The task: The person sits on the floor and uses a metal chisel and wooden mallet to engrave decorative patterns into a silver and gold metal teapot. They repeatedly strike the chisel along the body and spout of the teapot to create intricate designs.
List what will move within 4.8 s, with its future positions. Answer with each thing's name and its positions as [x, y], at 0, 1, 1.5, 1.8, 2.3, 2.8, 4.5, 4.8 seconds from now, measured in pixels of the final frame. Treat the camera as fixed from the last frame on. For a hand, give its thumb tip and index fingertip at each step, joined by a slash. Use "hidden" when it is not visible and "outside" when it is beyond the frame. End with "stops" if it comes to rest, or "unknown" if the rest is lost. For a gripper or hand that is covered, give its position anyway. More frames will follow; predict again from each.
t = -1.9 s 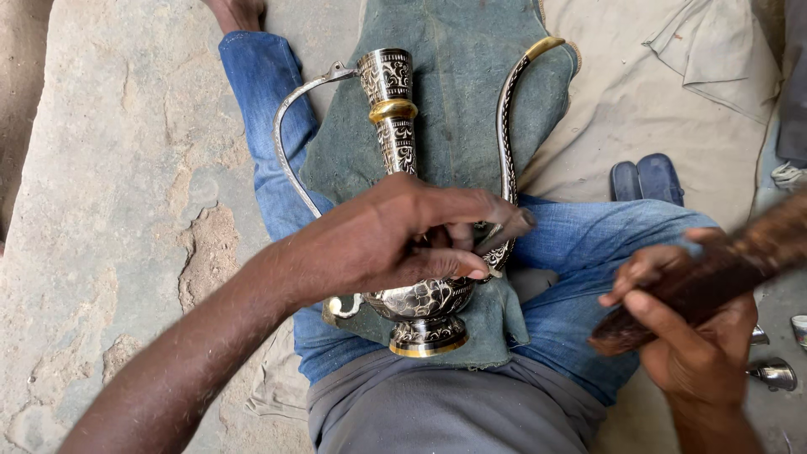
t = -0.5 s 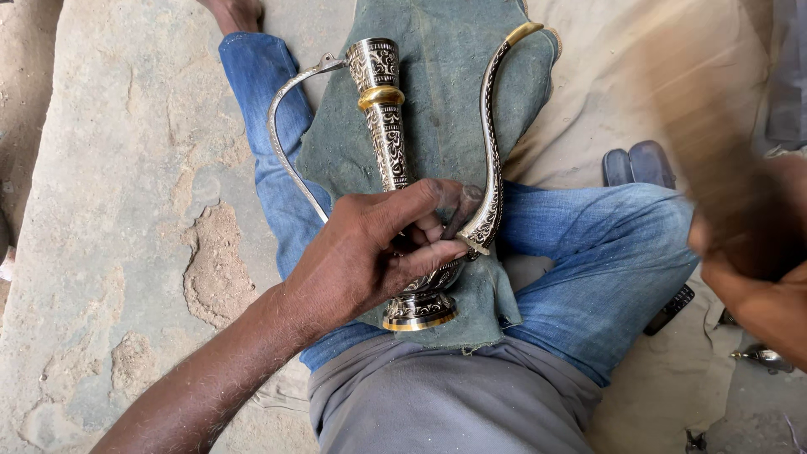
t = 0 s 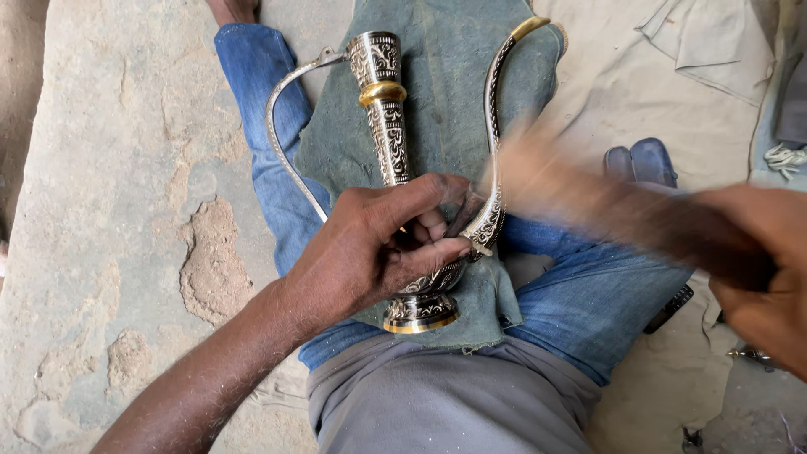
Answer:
metal chisel: [464, 213] [470, 218] [466, 223] [462, 212] [474, 219] [436, 234] [459, 230] [460, 232]
wooden mallet: [637, 214] [736, 159] [777, 208] [714, 165] [770, 152] [678, 164] [754, 132] [622, 223]
left hand: [464, 252]/[466, 196] [468, 255]/[478, 206] [467, 259]/[469, 214] [462, 255]/[464, 205] [463, 259]/[464, 221] [440, 276]/[438, 224] [455, 269]/[457, 212] [458, 268]/[460, 216]
right hand: [689, 252]/[686, 203] [694, 250]/[697, 197] [690, 256]/[699, 214] [708, 243]/[723, 210] [687, 242]/[686, 203] [658, 259]/[668, 227] [760, 251]/[735, 226] [714, 259]/[714, 221]

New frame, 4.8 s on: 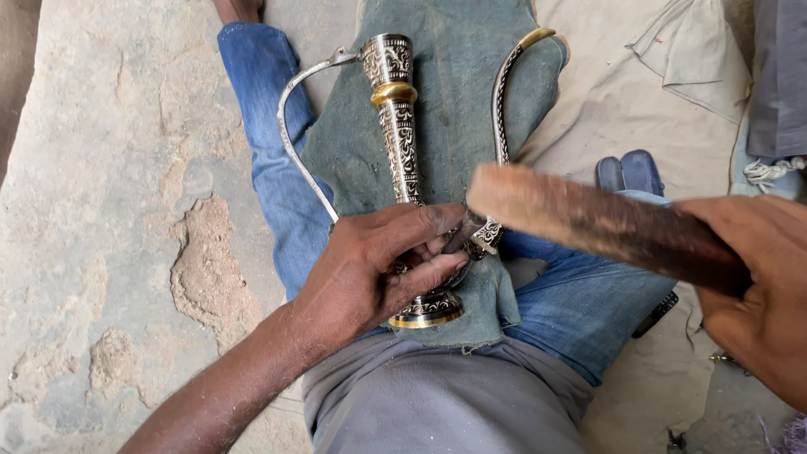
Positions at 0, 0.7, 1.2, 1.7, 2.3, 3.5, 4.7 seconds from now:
metal chisel: [464, 232] [467, 236] [469, 238] [456, 240] [466, 261] [275, 218] [487, 283]
wooden mallet: [612, 231] [623, 219] [756, 163] [600, 242] [608, 270] [620, 258] [750, 345]
left hand: [461, 267]/[465, 217] [460, 270]/[468, 222] [462, 271]/[473, 224] [455, 276]/[464, 227] [459, 287]/[478, 243] [288, 225]/[274, 206] [469, 304]/[515, 267]
right hand: [698, 267]/[698, 230] [687, 267]/[683, 211] [672, 267]/[684, 223] [639, 299]/[634, 240] [655, 301]/[663, 266] [540, 277]/[555, 252] [636, 389]/[655, 338]

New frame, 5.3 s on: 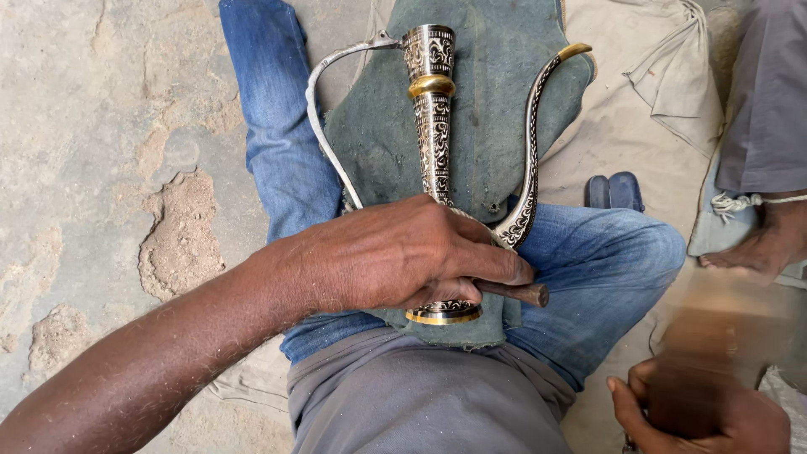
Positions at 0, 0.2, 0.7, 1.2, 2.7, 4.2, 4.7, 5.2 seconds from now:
metal chisel: [511, 291] [511, 284] [513, 281] [512, 278] [507, 289] [470, 225] [476, 229] [484, 232]
wooden mallet: [706, 359] [732, 388] [754, 368] [661, 347] [648, 365] [616, 224] [606, 233] [660, 223]
left hand: [480, 311]/[532, 275] [487, 307]/[538, 272] [487, 302]/[535, 266] [490, 301]/[538, 262] [492, 311]/[541, 283] [461, 262]/[473, 208] [469, 264]/[485, 212] [474, 263]/[495, 213]
right hand: [623, 409]/[640, 365] [629, 404]/[645, 370] [629, 398]/[666, 352] [623, 390]/[649, 362] [622, 370]/[658, 346] [660, 279]/[672, 235] [650, 287]/[660, 239] [637, 276]/[645, 239]

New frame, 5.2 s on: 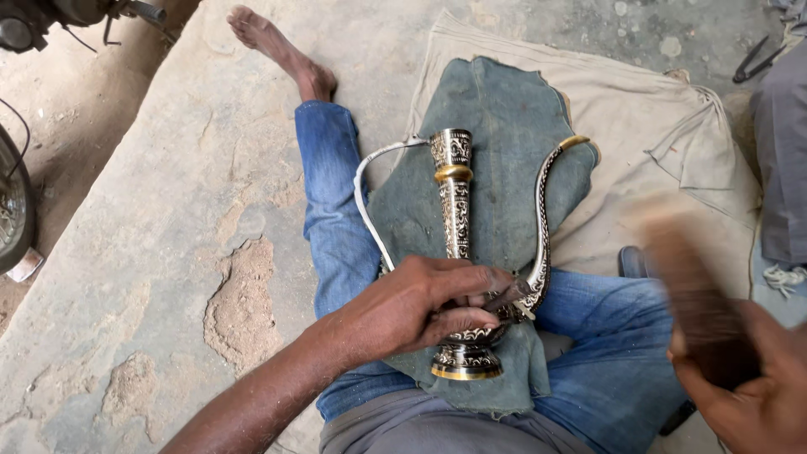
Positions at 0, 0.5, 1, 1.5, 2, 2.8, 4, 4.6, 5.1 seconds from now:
metal chisel: [504, 299] [518, 311] [526, 319] [531, 327] [536, 333] [543, 339] [478, 275] [457, 274] [460, 278]
wooden mallet: [694, 296] [789, 319] [683, 352] [669, 362] [698, 371] outside [779, 346] [627, 236] [592, 249]
left hand: [496, 327]/[514, 283] [503, 344]/[529, 296] [509, 345]/[542, 304] [513, 350]/[544, 318] [514, 355]/[556, 321] [518, 357]/[564, 332] [498, 308]/[469, 290] [482, 305]/[458, 287] [481, 305]/[459, 280]
right hand: [678, 352]/[679, 312] [686, 376]/[703, 339] [694, 387]/[713, 350] [682, 389]/[710, 361] [698, 404]/[727, 373] [714, 414]/[744, 396] [668, 395]/[687, 368] [745, 269]/[716, 213] [715, 281]/[695, 216]

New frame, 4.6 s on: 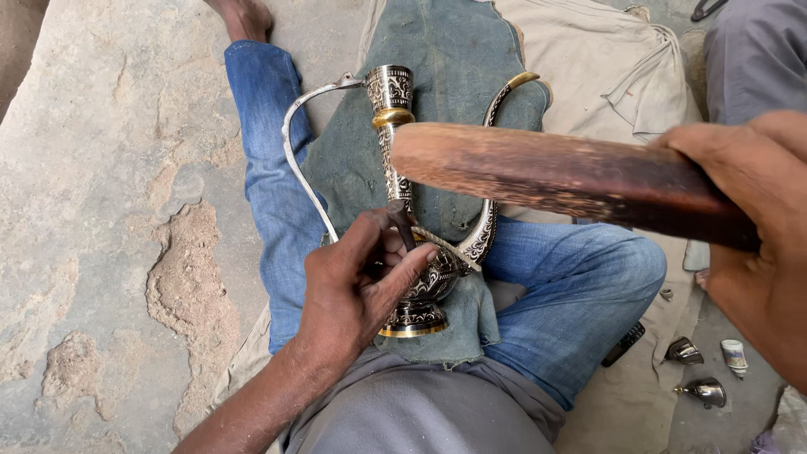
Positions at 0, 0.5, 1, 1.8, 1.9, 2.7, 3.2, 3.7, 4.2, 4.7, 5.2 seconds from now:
metal chisel: [403, 227] [407, 232] [405, 229] [406, 244] [405, 233] [400, 231] [422, 231] [432, 239] [424, 240] [463, 254] [401, 233]
wooden mallet: [577, 179] [542, 194] [516, 154] [547, 219] [533, 166] [576, 129] [559, 205] [588, 216] [596, 205] [585, 278] [612, 313]
left hand: [430, 259]/[405, 241] [430, 259]/[407, 234] [424, 258]/[405, 232] [424, 259]/[406, 236] [423, 260]/[406, 225] [422, 260]/[401, 226] [438, 269]/[424, 225] [442, 274]/[439, 226] [434, 282]/[427, 226] [454, 283]/[471, 247] [413, 273]/[416, 228]
right hand: [689, 207]/[666, 149] [660, 220]/[645, 152] [641, 224]/[618, 156] [652, 239]/[620, 174] [643, 237]/[618, 168] [672, 197]/[657, 167] [632, 218]/[622, 175] [659, 284]/[660, 254] [614, 306]/[646, 288] [603, 312]/[629, 286] [557, 345]/[570, 334]

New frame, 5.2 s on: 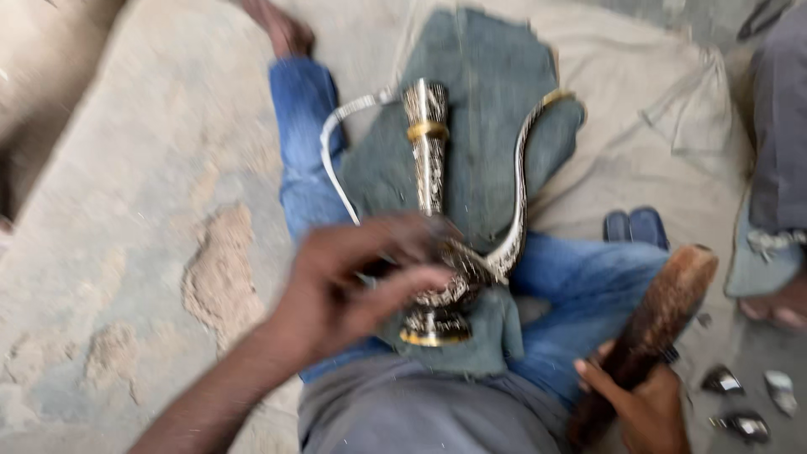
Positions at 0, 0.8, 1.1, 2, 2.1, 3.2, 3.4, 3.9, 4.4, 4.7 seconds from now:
metal chisel: [435, 242] [499, 253] [503, 258] [502, 249] [500, 245] stops
wooden mallet: [646, 338] [714, 271] [741, 256] [732, 259] [759, 200] [653, 249] [784, 270] [783, 270] [797, 261] [787, 319]
left hand: [445, 281]/[450, 237] [487, 291]/[512, 243] [488, 292]/[520, 246] [485, 288]/[502, 236] [490, 282]/[508, 227] [482, 279]/[496, 228] [483, 277]/[498, 221] [483, 279]/[495, 222] [479, 282]/[495, 224] [488, 274]/[495, 228]
right hand: [585, 367]/[599, 356] [675, 359]/[688, 324] [696, 344]/[707, 301] [714, 313]/[737, 308] [732, 318]/[752, 327] [704, 302]/[717, 272] [712, 299]/[721, 269] [718, 294]/[722, 271] [729, 298]/[734, 306] [733, 301]/[753, 289]

